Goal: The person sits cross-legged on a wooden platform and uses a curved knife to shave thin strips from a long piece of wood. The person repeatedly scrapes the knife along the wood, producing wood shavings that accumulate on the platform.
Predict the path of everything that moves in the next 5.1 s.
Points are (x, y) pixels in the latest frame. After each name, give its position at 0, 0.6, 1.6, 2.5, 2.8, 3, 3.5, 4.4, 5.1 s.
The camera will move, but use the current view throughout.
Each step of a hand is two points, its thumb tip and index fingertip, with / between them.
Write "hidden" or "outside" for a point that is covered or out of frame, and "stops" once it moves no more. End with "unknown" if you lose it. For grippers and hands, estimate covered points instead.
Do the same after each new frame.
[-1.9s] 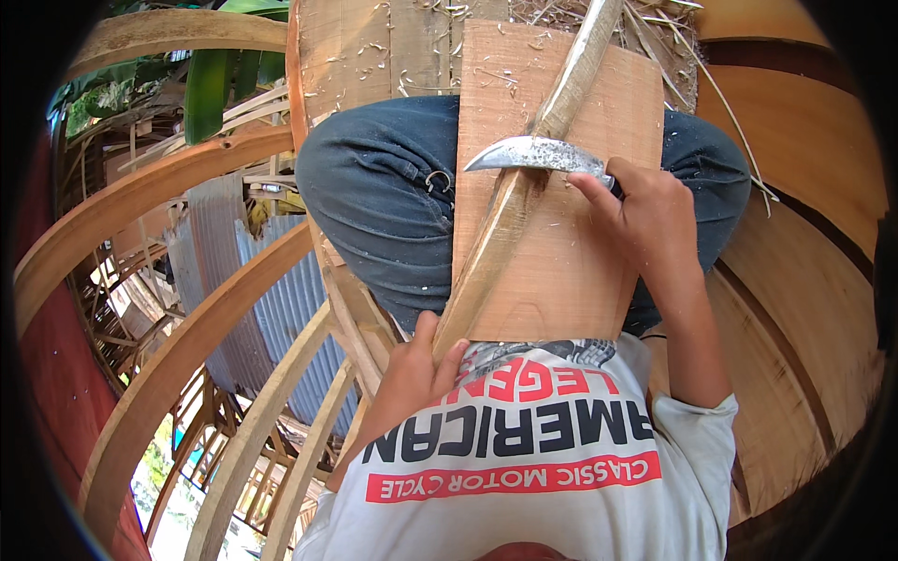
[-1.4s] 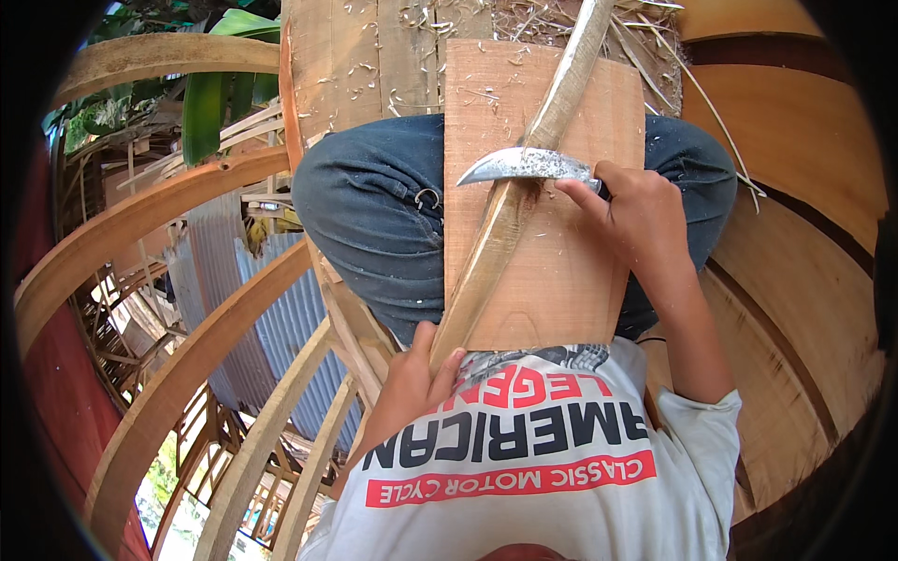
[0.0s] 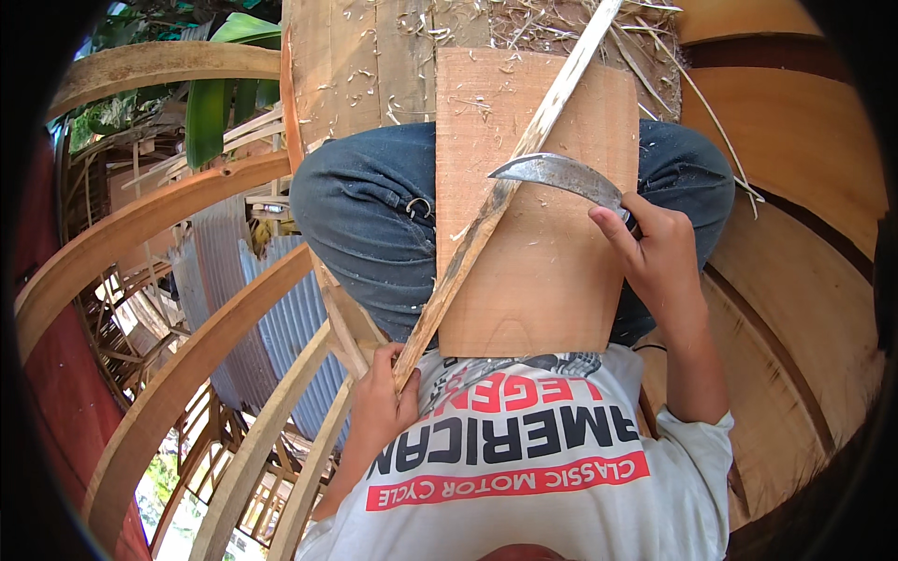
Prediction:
curved knife: (572, 175) (552, 184) (552, 169) (551, 149) (614, 59) (651, 50) (626, 14) (685, 22) (583, 107)
long wooden stick: (502, 194) (509, 166) (500, 203) (501, 192) (499, 191) (505, 188) (511, 145) (528, 141) (471, 163)
left hand: (415, 373)/(401, 349) (415, 377)/(409, 358) (420, 378)/(409, 361) (420, 378)/(410, 362) (422, 376)/(412, 360) (421, 374)/(411, 360) (406, 384)/(405, 383) (399, 332)/(398, 305) (423, 331)/(413, 302)
right hand: (590, 213)/(625, 225) (567, 210)/(606, 225) (566, 188)/(614, 198) (565, 166)/(615, 178) (622, 80)/(661, 123) (658, 66)/(689, 118) (601, 17)/(593, 44) (621, 36)/(635, 63) (572, 142)/(566, 162)

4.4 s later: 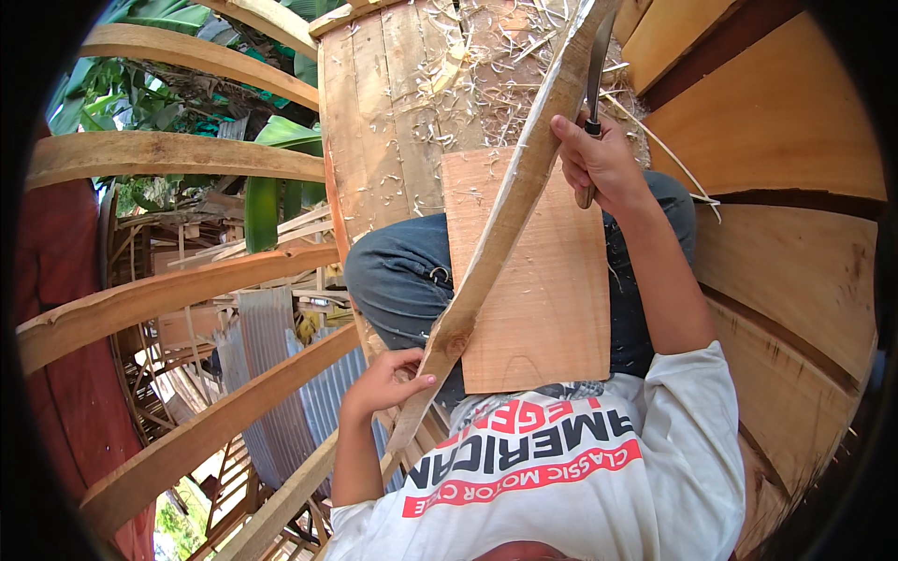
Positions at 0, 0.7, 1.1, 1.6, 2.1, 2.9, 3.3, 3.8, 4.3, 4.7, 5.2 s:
curved knife: (595, 87) (542, 179) (481, 325) (478, 301) (534, 208) (474, 272) (532, 155) (485, 283) (489, 256) (545, 114) (501, 243)
long wooden stick: (511, 213) (481, 241) (461, 256) (465, 259) (471, 259) (462, 255) (462, 257) (465, 257) (466, 246) (466, 259) (463, 268)
left hand: (433, 381)/(432, 362) (453, 380)/(444, 357) (457, 375)/(445, 351) (458, 375)/(451, 345) (459, 372)/(453, 346) (455, 367)/(452, 339) (456, 365)/(454, 347) (462, 364)/(451, 354) (463, 362)/(452, 352) (463, 364)/(452, 355) (464, 363)/(446, 348)
right hand: (552, 118)/(571, 134) (535, 206)/(542, 224) (489, 340)/(529, 332) (482, 315)/(529, 306) (538, 229)/(584, 234) (474, 282)/(527, 267) (534, 173)/(589, 195) (486, 294)/(541, 285) (491, 266)/(547, 251) (549, 135)/(601, 152) (522, 268)/(540, 262)

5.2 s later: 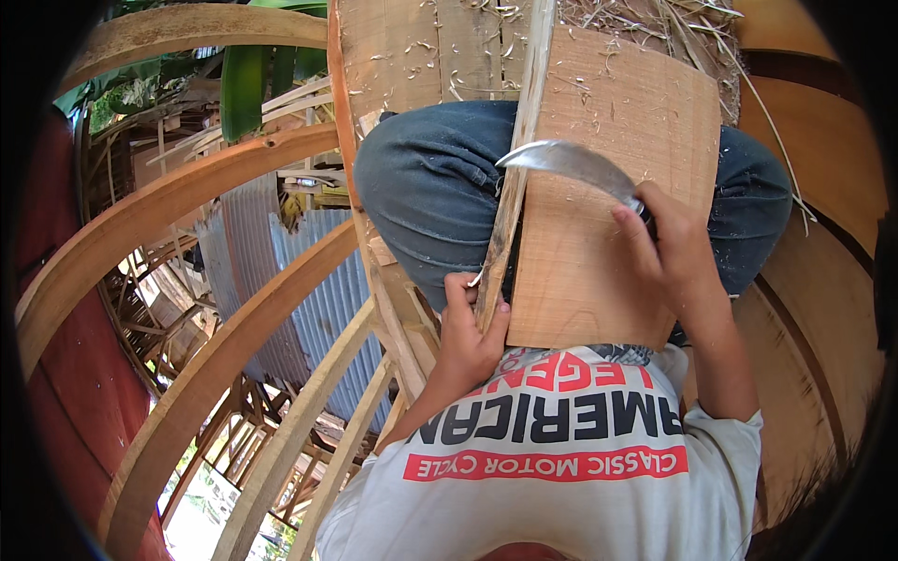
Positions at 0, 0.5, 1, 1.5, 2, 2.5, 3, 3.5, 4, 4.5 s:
curved knife: (589, 167) (560, 192) (655, 92) (581, 151) (655, 112) (554, 179) (697, 3) (575, 188) (582, 94) (594, 129)
long wooden stick: (515, 178) (525, 162) (533, 163) (524, 185) (525, 163) (515, 159) (520, 173) (522, 151) (525, 160) (531, 159)
left hand: (502, 302)/(480, 280) (513, 306)/(479, 275) (506, 300)/(481, 275) (510, 300)/(484, 273) (497, 296)/(481, 272) (484, 293)/(488, 278) (490, 294)/(490, 282) (501, 293)/(482, 272) (514, 290)/(485, 265) (509, 294)/(483, 269)
right hand: (615, 210)/(632, 206) (588, 213)/(625, 207) (673, 130)/(698, 141) (592, 175)/(650, 174) (659, 142)/(697, 162) (568, 199)/(617, 185) (678, 22)/(708, 52) (619, 203)/(633, 201) (633, 95)/(638, 88) (641, 145)/(646, 141)

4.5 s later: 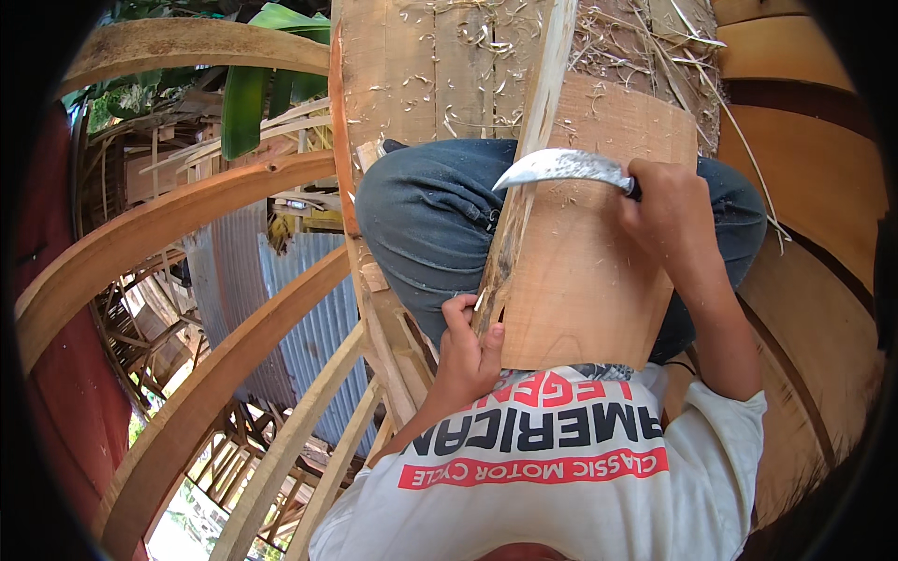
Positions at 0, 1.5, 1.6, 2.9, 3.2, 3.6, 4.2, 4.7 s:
curved knife: (579, 165) (743, 132) (746, 136) (549, 288) (561, 278) (606, 177) (565, 266) (572, 219)
long wooden stick: (519, 194) (556, 157) (559, 155) (542, 193) (543, 201) (541, 202) (539, 205) (527, 206)
left hand: (497, 322)/(472, 298) (506, 336)/(456, 302) (505, 337)/(455, 302) (502, 339)/(478, 331) (511, 338)/(483, 330) (514, 333)/(486, 324) (513, 338)/(476, 330) (515, 333)/(477, 326)
right hand: (623, 180)/(628, 176) (715, 141)/(707, 171) (717, 144)/(707, 176) (575, 310)/(604, 310) (577, 300)/(617, 297) (627, 199)/(668, 210) (577, 287)/(622, 287) (585, 237)/(634, 239)

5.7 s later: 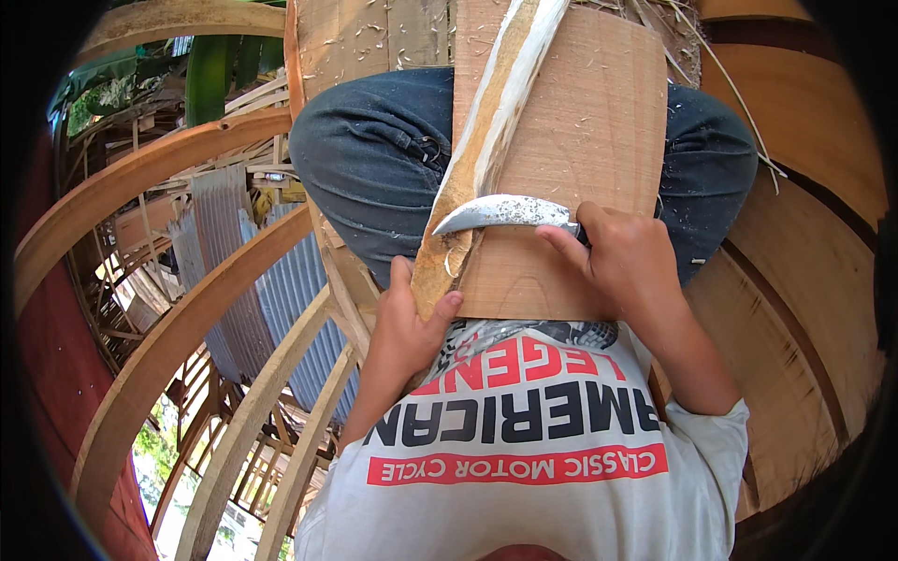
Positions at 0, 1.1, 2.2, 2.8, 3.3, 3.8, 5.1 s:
curved knife: (521, 212) (537, 218) (537, 258) (682, 53) (549, 220) (697, 33) (542, 224)
long wooden stick: (483, 140) (508, 156) (513, 160) (523, 153) (509, 155) (525, 147) (501, 169)
left hand: (461, 291)/(424, 279) (473, 299)/(436, 285) (479, 304)/(445, 286) (486, 307)/(450, 278) (488, 308)/(451, 280) (490, 308)/(453, 279) (485, 308)/(465, 267)
right hand: (541, 232)/(592, 235) (555, 244)/(609, 250) (553, 279)/(601, 275) (680, 98)/(711, 138) (561, 243)/(615, 246) (691, 76)/(720, 127) (553, 250)/(614, 255)

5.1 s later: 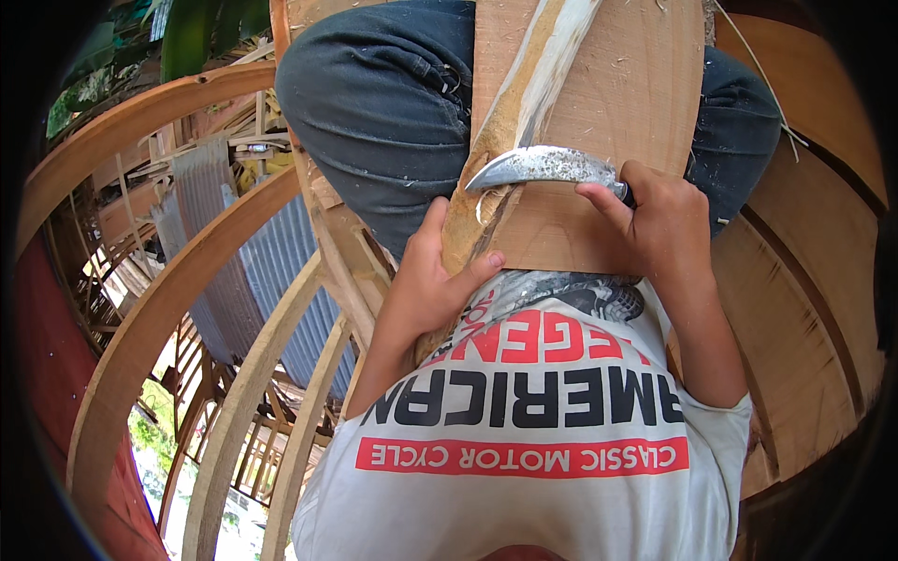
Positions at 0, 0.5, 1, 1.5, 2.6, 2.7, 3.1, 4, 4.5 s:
curved knife: (560, 165) (711, 4) (567, 158) (682, 10) (651, 21) (742, 18) (656, 82) outside outside
long wooden stick: (516, 109) (540, 94) (523, 116) (529, 114) (537, 121) (557, 120) (561, 85) outside outside
left hand: (502, 253)/(476, 212) (507, 254)/(473, 222) (511, 261)/(468, 229) (513, 255)/(470, 229) (510, 256)/(462, 236) (509, 260)/(461, 239) (496, 250)/(451, 229) (452, 219)/(434, 173) (519, 242)/(513, 175)
right hand: (574, 191)/(631, 200) (706, 41)/(731, 85) (580, 185)/(637, 192) (691, 48)/(722, 94) (679, 62)/(721, 94) (729, 40)/(758, 89) (673, 111)/(700, 148) outside/(578, 11) outside

